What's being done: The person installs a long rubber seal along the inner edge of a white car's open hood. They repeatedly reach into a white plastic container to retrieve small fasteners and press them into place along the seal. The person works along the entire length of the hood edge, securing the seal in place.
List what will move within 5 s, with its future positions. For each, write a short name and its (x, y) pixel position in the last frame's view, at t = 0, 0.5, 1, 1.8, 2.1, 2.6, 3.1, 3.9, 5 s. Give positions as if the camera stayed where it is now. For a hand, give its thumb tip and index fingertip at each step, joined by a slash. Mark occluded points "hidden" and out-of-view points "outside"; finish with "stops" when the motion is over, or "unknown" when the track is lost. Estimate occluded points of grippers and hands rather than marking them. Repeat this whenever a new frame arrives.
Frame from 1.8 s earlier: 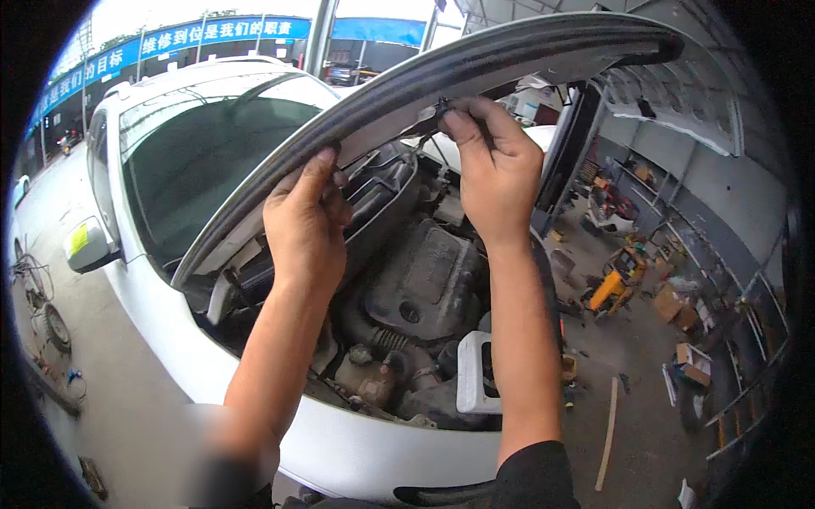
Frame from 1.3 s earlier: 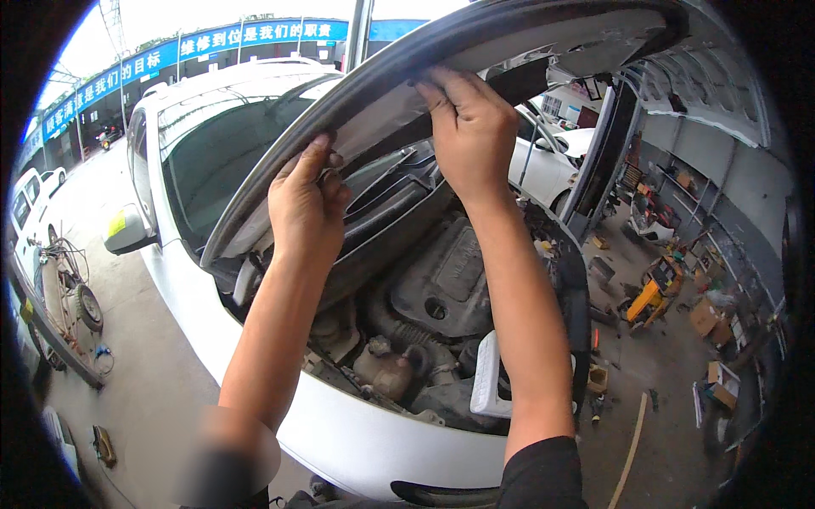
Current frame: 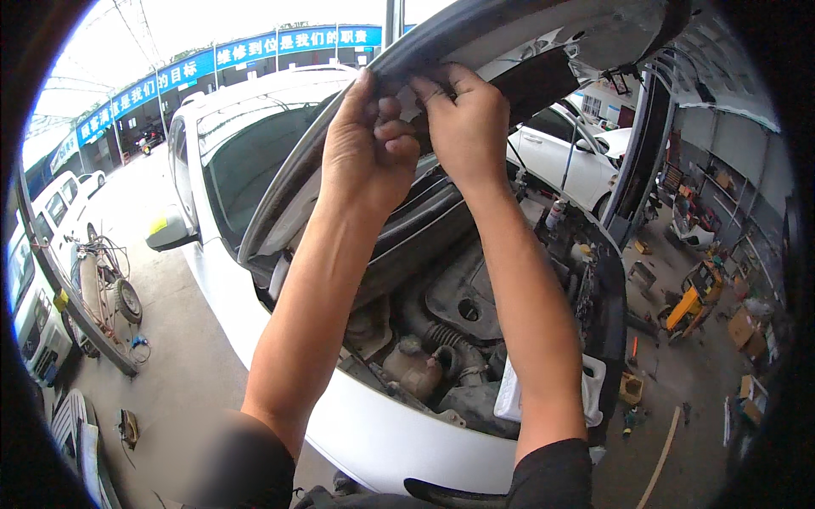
white car hood: (465, 64) (458, 66) (439, 69) (496, 73) (496, 67) (490, 67) (483, 70) (489, 63) (463, 70)
long black rubber seal: (388, 70) (404, 83) (395, 77) (420, 58) (420, 55) (420, 56) (422, 61) (421, 59) (430, 81)
left hand: (359, 75)/(374, 87) (382, 94)/(386, 107) (392, 109)/(366, 84) (395, 103)/(394, 79) (389, 90)/(393, 81) (393, 91)/(393, 84) (398, 94)/(394, 87) (392, 92)/(392, 90) (399, 111)/(395, 93)
right hand: (417, 80)/(424, 81) (426, 90)/(430, 89) (435, 92)/(438, 84) (422, 95)/(417, 83) (418, 95)/(412, 85) (413, 90)/(407, 89) (414, 87)/(409, 82) (418, 85)/(417, 79) (444, 100)/(451, 105)

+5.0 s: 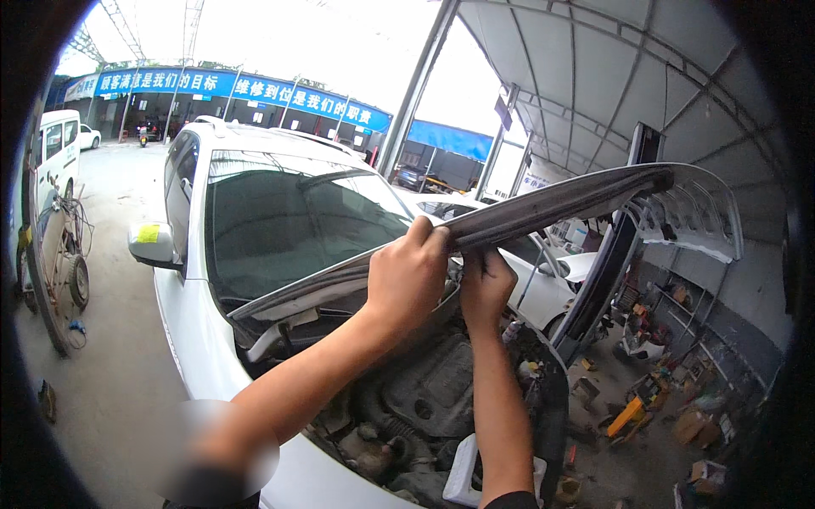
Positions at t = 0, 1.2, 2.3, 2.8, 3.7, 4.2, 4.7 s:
white car hood: (490, 233) (489, 234) (475, 230) (479, 236) (429, 250) (435, 240) (428, 238)
long black rubber seal: (465, 234) (456, 229) (445, 230) (446, 234) (409, 241) (432, 228) (424, 228)
left hand: (441, 255)/(442, 240) (449, 241)/(451, 246) (448, 243)/(446, 253) (384, 315)/(383, 304) (331, 346)/(331, 328) (311, 322)/(308, 319) (314, 327)/(311, 325)
right hand: (468, 249)/(470, 252) (478, 255)/(482, 248) (464, 240)/(469, 235) (463, 236)/(470, 240) (462, 227)/(466, 234) (450, 226)/(443, 226) (454, 225)/(441, 227)

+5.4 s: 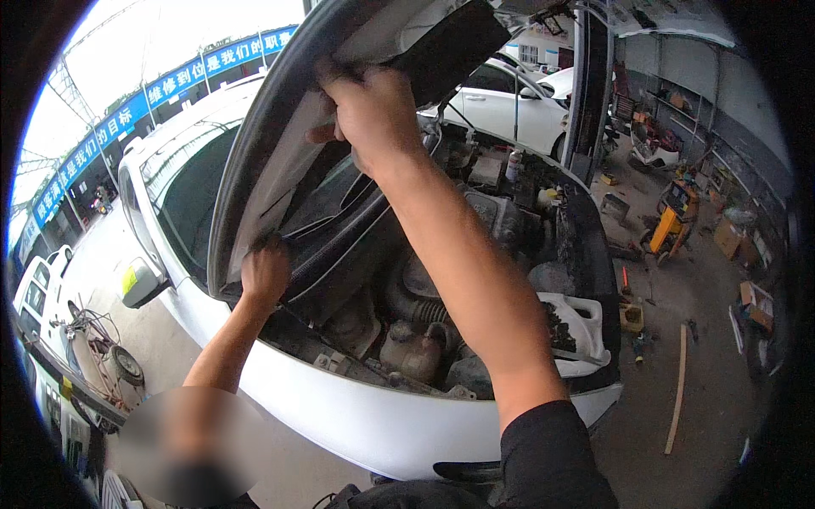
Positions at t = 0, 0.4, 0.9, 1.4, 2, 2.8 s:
white car hood: (357, 64) (390, 37) (436, 29) (452, 29) (444, 28) (436, 25)
long black rubber seal: (299, 64) (337, 5) outside outside outside outside
white cut-open plastic jug: (567, 333) (567, 333) (567, 333) (559, 337) (548, 338) (542, 338)
left hand: (278, 251)/(275, 244) (287, 252)/(285, 244) outside outside outside outside
right hand: (318, 66)/(317, 70) (357, 78)/(346, 108) (530, 214)/(520, 229) (577, 300)/(573, 308) (574, 308)/(572, 315) outside

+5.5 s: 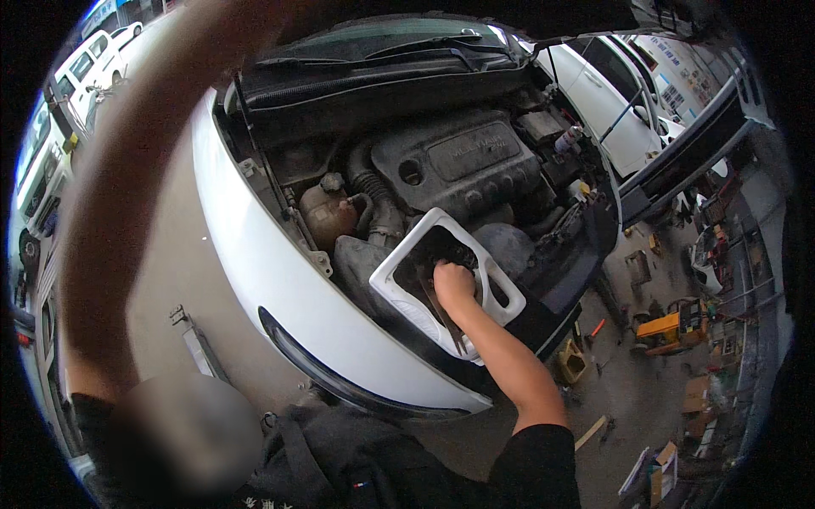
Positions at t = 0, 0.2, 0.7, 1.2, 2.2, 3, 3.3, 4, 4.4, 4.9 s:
white car hood: (433, 8) (284, 30) stops
small black fastener clip: hidden hidden (500, 292) (517, 343) (503, 365) (473, 302) (468, 316) (480, 295) hidden hidden
left hand: outside (411, 210)/(409, 191) (446, 279)/(444, 271) (446, 276)/(444, 274) (460, 279)/(458, 276) (456, 304)/(470, 289) (441, 317)/(467, 313) (431, 300)/(431, 274) (439, 275)/(442, 270) (448, 275)/(445, 274)
right hand: (443, 273)/(446, 270) (450, 272)/(452, 269) (498, 293)/(496, 294) (509, 341)/(510, 337) (496, 364)/(498, 361) (474, 313)/(490, 300) (462, 328)/(477, 317) (479, 303)/(485, 295) (504, 336)/(509, 332) (500, 376)/(502, 373)

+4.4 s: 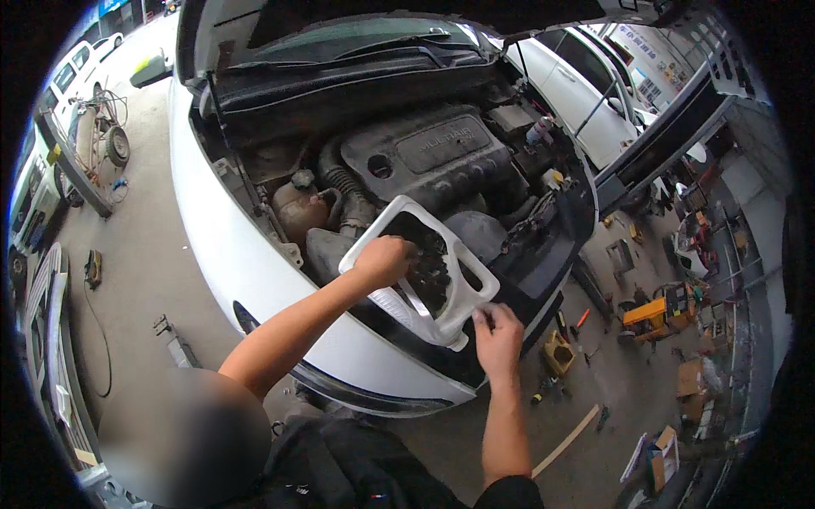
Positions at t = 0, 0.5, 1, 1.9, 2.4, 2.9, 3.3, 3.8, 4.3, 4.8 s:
small black fastener clip: hidden hidden hidden (459, 295) (457, 322) (491, 314) (506, 315) (500, 305) (520, 311) (535, 326)
left hand: (408, 260)/(411, 255) (419, 262)/(417, 262) (428, 249)/(426, 249) (451, 295)/(449, 293) (446, 325)/(451, 329) (463, 353)/(466, 348) (471, 330)/(506, 312) (457, 334)/(485, 311) (481, 328)/(483, 304) (495, 353)/(538, 337)
right hand: (477, 315)/(481, 311) (478, 359)/(480, 355) (476, 341)/(479, 338) (459, 295)/(465, 288) (461, 320)/(464, 319) (494, 313)/(490, 312) (503, 323)/(494, 317) (487, 311)/(490, 314) (527, 311)/(527, 307) (526, 321)/(526, 315)

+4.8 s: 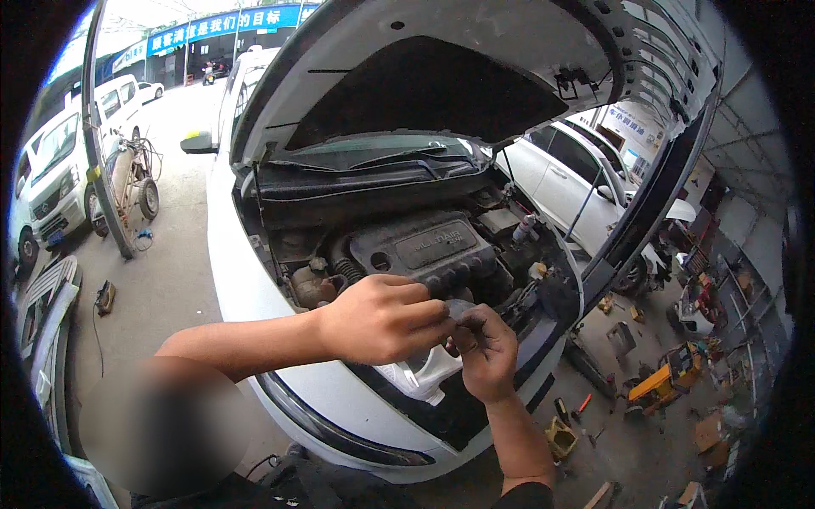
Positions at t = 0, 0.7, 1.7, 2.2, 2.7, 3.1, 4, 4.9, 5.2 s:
white car hood: (433, 61) (433, 61) (408, 53) (416, 41) (420, 44) (419, 44) (421, 47) (418, 59) (436, 56)
long black rubber seal: (312, 32) (312, 32) outside outside outside outside outside outside outside
small black fastener clip: (456, 326) (473, 286) (372, 8) hidden hidden hidden hidden hidden hidden
left hand: (424, 335)/(448, 320) (428, 337)/(434, 319) (342, 15)/(331, 0) outside (356, 3)/outside (351, 5)/outside (362, 4)/outside (369, 6)/(367, 0) (369, 6)/(361, 3)
right hand: (455, 329)/(457, 328) (478, 290)/(483, 286) (381, 9)/(384, 6) (383, 2)/outside (387, 6)/outside (389, 7)/outside (384, 0)/(391, 5) (385, 4)/(394, 10) (394, 10)/(402, 10)

